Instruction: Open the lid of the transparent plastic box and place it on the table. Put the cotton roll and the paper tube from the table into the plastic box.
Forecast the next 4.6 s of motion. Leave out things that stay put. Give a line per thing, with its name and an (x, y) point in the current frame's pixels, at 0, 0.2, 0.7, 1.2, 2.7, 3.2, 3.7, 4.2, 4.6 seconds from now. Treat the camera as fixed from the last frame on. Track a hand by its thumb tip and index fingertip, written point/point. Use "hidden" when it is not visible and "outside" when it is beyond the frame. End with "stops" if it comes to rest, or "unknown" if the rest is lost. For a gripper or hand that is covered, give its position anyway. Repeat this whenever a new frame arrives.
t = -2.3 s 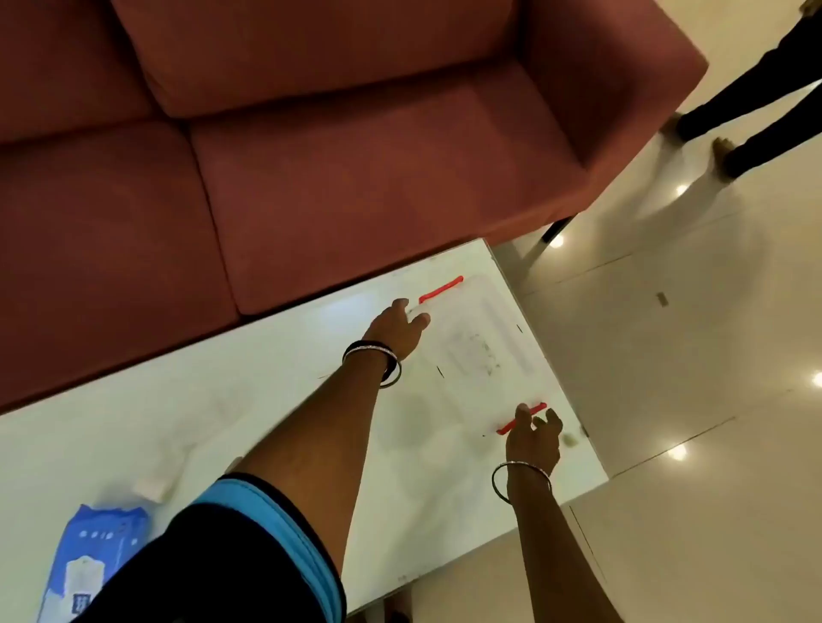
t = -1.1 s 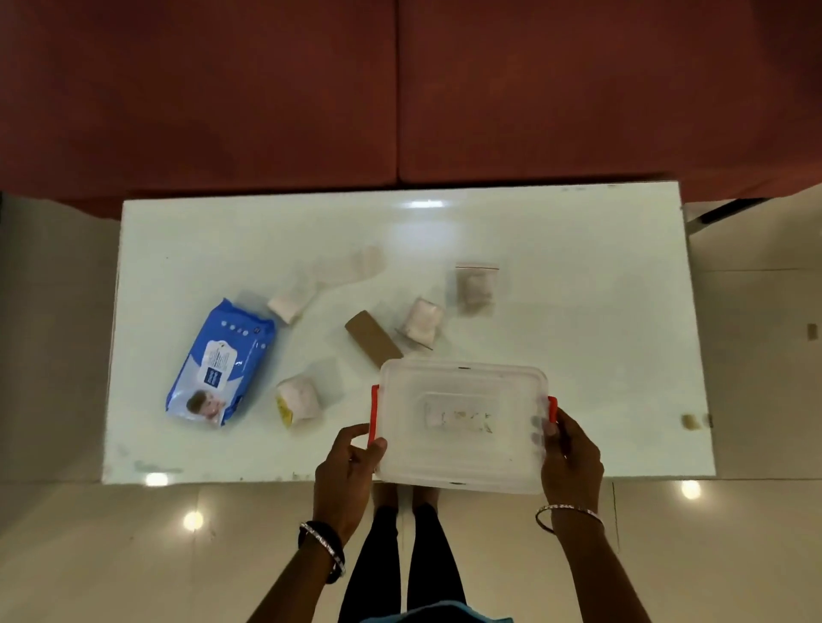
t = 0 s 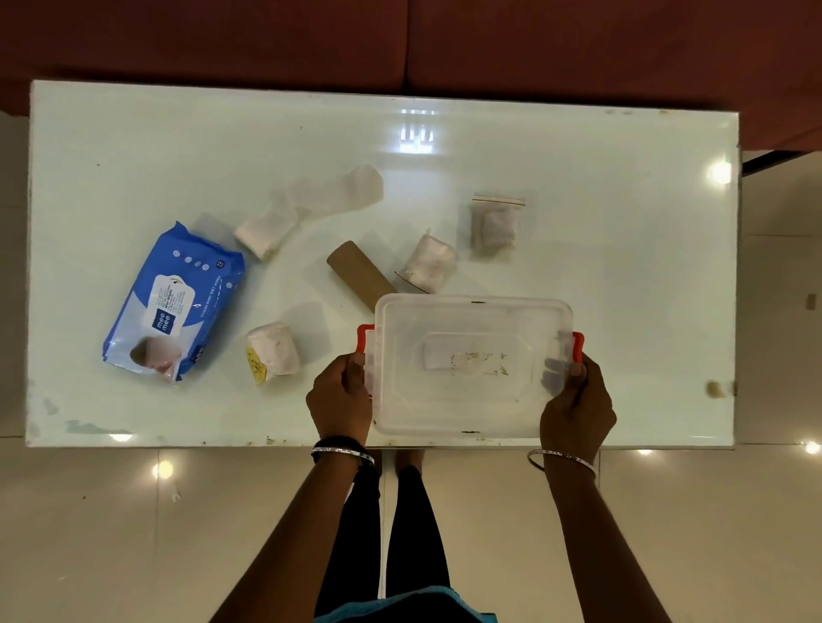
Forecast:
clear plastic lid: (473, 365) (471, 366) (472, 362) (483, 362) (701, 399) (637, 281) (609, 289) stops
left hand: (349, 358)/(362, 361) (353, 355)/(369, 366) (360, 361)/(373, 364) (361, 354)/(373, 361) (362, 361)/(381, 365) (363, 361)/(378, 363) (364, 359)/(378, 363) (348, 327)/(356, 325) (431, 240)/(414, 231)
right hand: (587, 368)/(576, 352) (591, 367)/(568, 365) (597, 327)/(595, 311) (355, 384)/(365, 329) (691, 449)/(771, 381) (625, 353)/(682, 361) (586, 381)/(621, 374) (616, 302)/(628, 286) (504, 214)/(527, 213)

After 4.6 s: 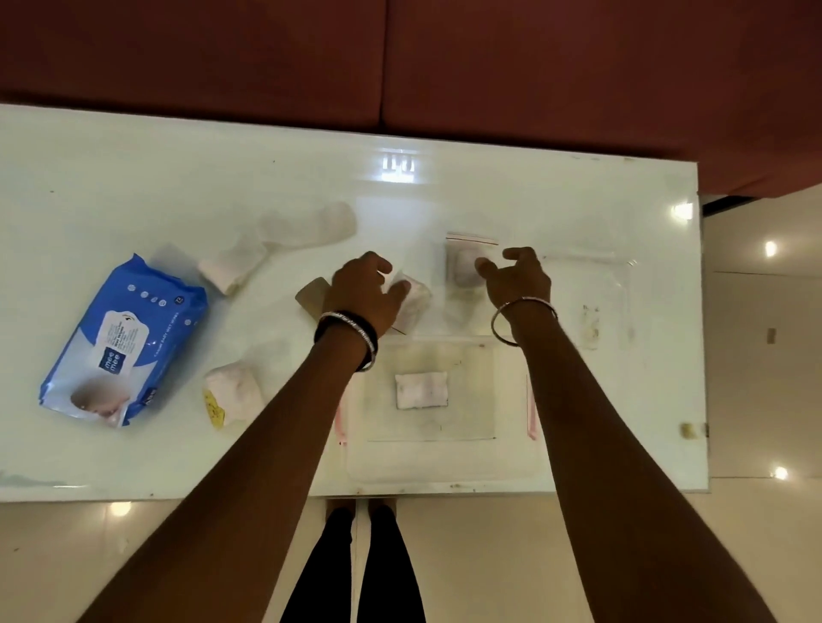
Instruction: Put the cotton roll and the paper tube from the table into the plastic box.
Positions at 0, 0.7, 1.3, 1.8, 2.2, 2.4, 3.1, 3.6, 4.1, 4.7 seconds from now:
cotton roll in zip bag: (469, 261) (520, 248) (388, 383) stops
cotton roll in zip bag: (411, 301) (394, 273) (318, 362) (327, 405) (395, 431) (455, 394) (435, 376) stops
brown paper tube: (316, 299) (316, 299) (316, 299) (316, 299) (316, 299) (316, 299) (316, 299) (316, 299) (316, 302) (480, 370)
left hand: (405, 282)/(388, 272) (409, 286)/(383, 268) (309, 350)/(314, 351) (325, 391)/(307, 373) (337, 366)/(373, 429) (343, 374)/(347, 394) (354, 406)/(345, 399) (240, 393)/(242, 392) (215, 406)/(185, 396) (263, 384)/(232, 378)
right hand: (479, 257)/(503, 255) (491, 251)/(523, 245) (366, 394)/(394, 394) (410, 397)/(423, 358) (377, 465)/(396, 420) (432, 419)/(445, 399) (429, 374)/(455, 373) (340, 310)/(342, 307) (308, 322)/(332, 299) (465, 373)/(490, 356)

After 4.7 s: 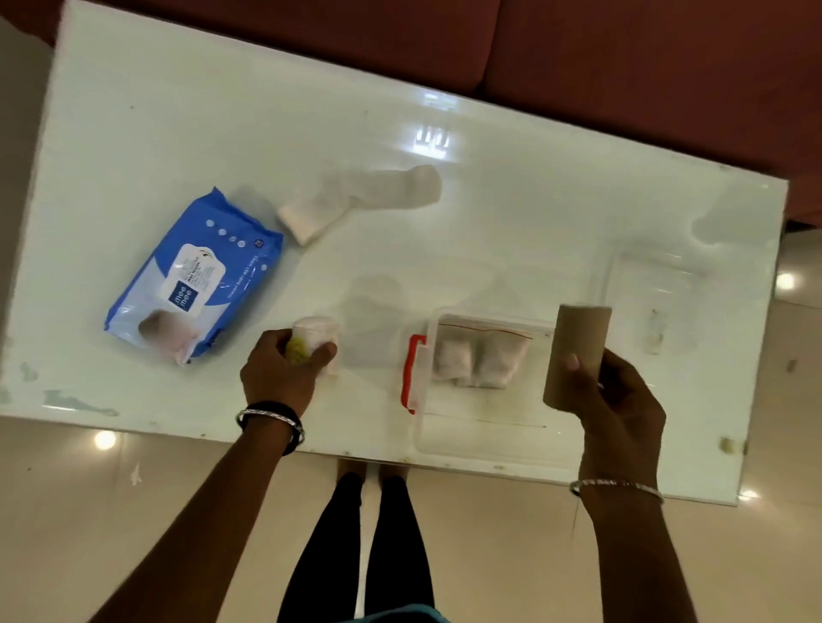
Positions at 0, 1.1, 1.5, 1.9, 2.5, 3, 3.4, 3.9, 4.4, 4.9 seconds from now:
brown paper tube: (577, 357) (461, 402) stops
cotton roll with yellow label: (313, 343) (423, 376) (492, 407) (575, 412) (554, 358) stops
white gauze bandage roll: (310, 216) (310, 216) (310, 216) (310, 216) (310, 216) (310, 216) (310, 216) (312, 232) (330, 274) (354, 289)
left hand: (333, 341)/(297, 330) (444, 381)/(413, 360) (519, 419)/(489, 379) (475, 390)/(470, 369) (435, 391)/(448, 341) (396, 303)/(390, 288) (293, 229)/(267, 226) (322, 228)/(295, 216) (337, 258)/(338, 256) (353, 283)/(346, 248)
right hand: (570, 358)/(584, 344) (484, 398)/(504, 395) (509, 413)/(499, 384) (575, 394)/(597, 397) (565, 356)/(571, 357) (569, 361)/(564, 362) (484, 272)/(480, 275) (362, 241)/(357, 239) (338, 273)/(360, 233) (359, 310)/(378, 270)

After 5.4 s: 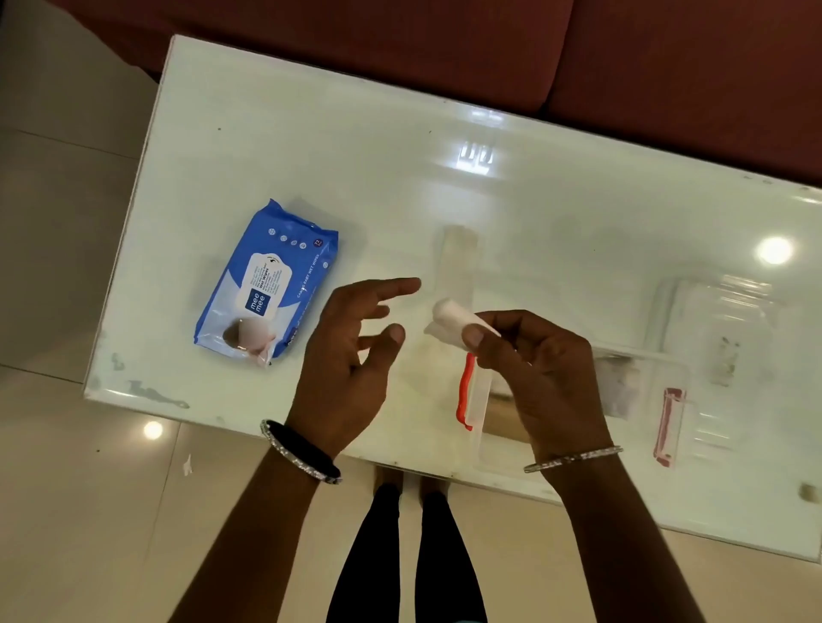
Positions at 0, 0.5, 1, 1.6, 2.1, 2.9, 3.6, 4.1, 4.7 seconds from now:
white gauze bandage roll: (461, 322) (497, 324) (483, 336) (456, 353) (458, 344) (456, 356) (454, 361) (448, 358) (457, 369)
left hand: (404, 323)/(410, 278) (467, 352)/(476, 342) (479, 348)/(472, 308) (450, 366)/(430, 310) (405, 335)/(441, 339) (434, 350)/(441, 335) (440, 351)/(454, 348) (447, 377)/(445, 329) (450, 380)/(452, 340)
right hand: (466, 333)/(467, 320) (534, 322)/(504, 312) (503, 349)/(495, 319) (490, 351)/(475, 326) (475, 363)/(470, 327) (469, 376)/(463, 337) (464, 377)/(463, 344) (472, 365)/(465, 340) (481, 371)/(468, 348)

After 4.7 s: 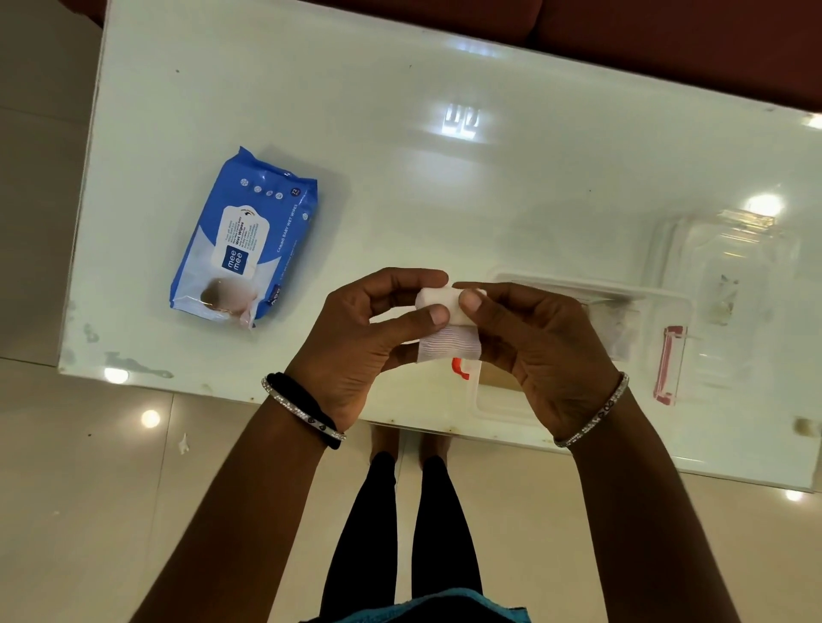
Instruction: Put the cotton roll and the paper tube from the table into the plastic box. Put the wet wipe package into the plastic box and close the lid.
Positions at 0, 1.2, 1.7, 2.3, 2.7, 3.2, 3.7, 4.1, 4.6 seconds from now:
white gauze bandage roll: (450, 307) (465, 304) (474, 306) (625, 362) (577, 368) (566, 375) hidden hidden hidden
blue wet wipe package: (243, 238) (243, 238) (243, 238) (243, 238) (243, 238) (243, 238) (243, 238) (241, 242) (256, 264)
left hand: (441, 314)/(443, 275) (450, 314)/(457, 280) (461, 324)/(465, 289) (494, 327)/(472, 302) (488, 333)/(472, 313) (478, 331)/(465, 323) (274, 309)/(273, 299) (214, 297)/(201, 312) (220, 307)/(216, 293)
right hand: (475, 303)/(460, 285) (491, 292)/(471, 281) (511, 285)/(485, 277) (621, 380)/(632, 347) (588, 376)/(590, 372) (571, 374)/(581, 366) (384, 242)/(380, 244) (262, 196)/(294, 164) (293, 239)/(314, 233)

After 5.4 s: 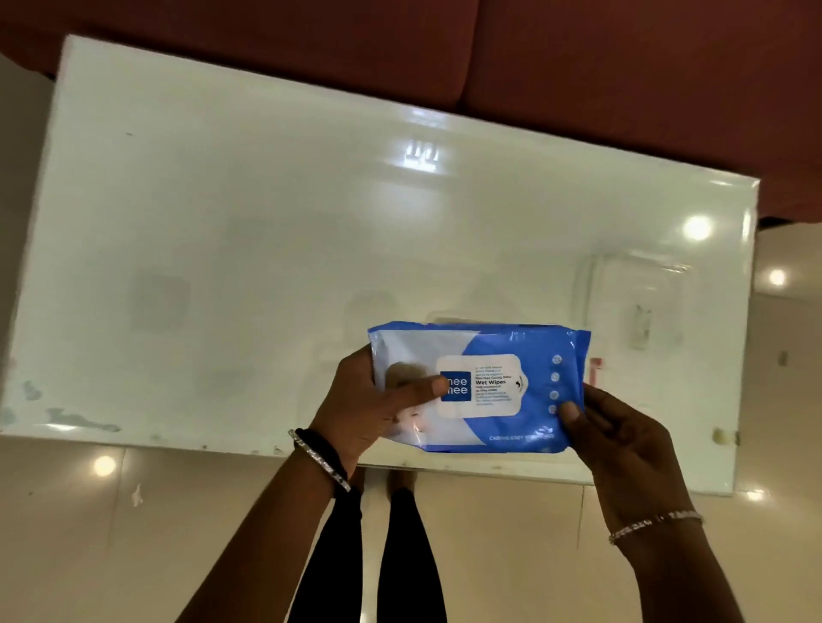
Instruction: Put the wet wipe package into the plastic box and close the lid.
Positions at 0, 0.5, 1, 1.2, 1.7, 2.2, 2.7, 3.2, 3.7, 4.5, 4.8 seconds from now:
clear plastic lid: (638, 328) (638, 328) (638, 328) (638, 328) (638, 328) (632, 327) (662, 305) (583, 349) (519, 387) (508, 383) (511, 384)
blue wet wipe package: (478, 388) (513, 384) (497, 378) (496, 372) (503, 376) stops
left hand: (443, 384)/(429, 379) (479, 380)/(452, 347) (513, 426)/(518, 364) (506, 413)/(518, 355) (541, 336)/(546, 326) (619, 282)/(618, 233) (636, 197)/(605, 225) (515, 294)/(510, 251) (447, 364)/(429, 304) (437, 368)/(408, 339) (438, 370)/(419, 354)
right hand: (566, 408)/(560, 376) (577, 410)/(577, 391) (561, 394)/(564, 391) (553, 392)/(567, 387) (647, 388)/(681, 400) (630, 385)/(692, 402) (676, 381)/(697, 381) (664, 390)/(729, 382) (581, 464)/(639, 408) (595, 404)/(609, 396) (592, 410)/(593, 402)

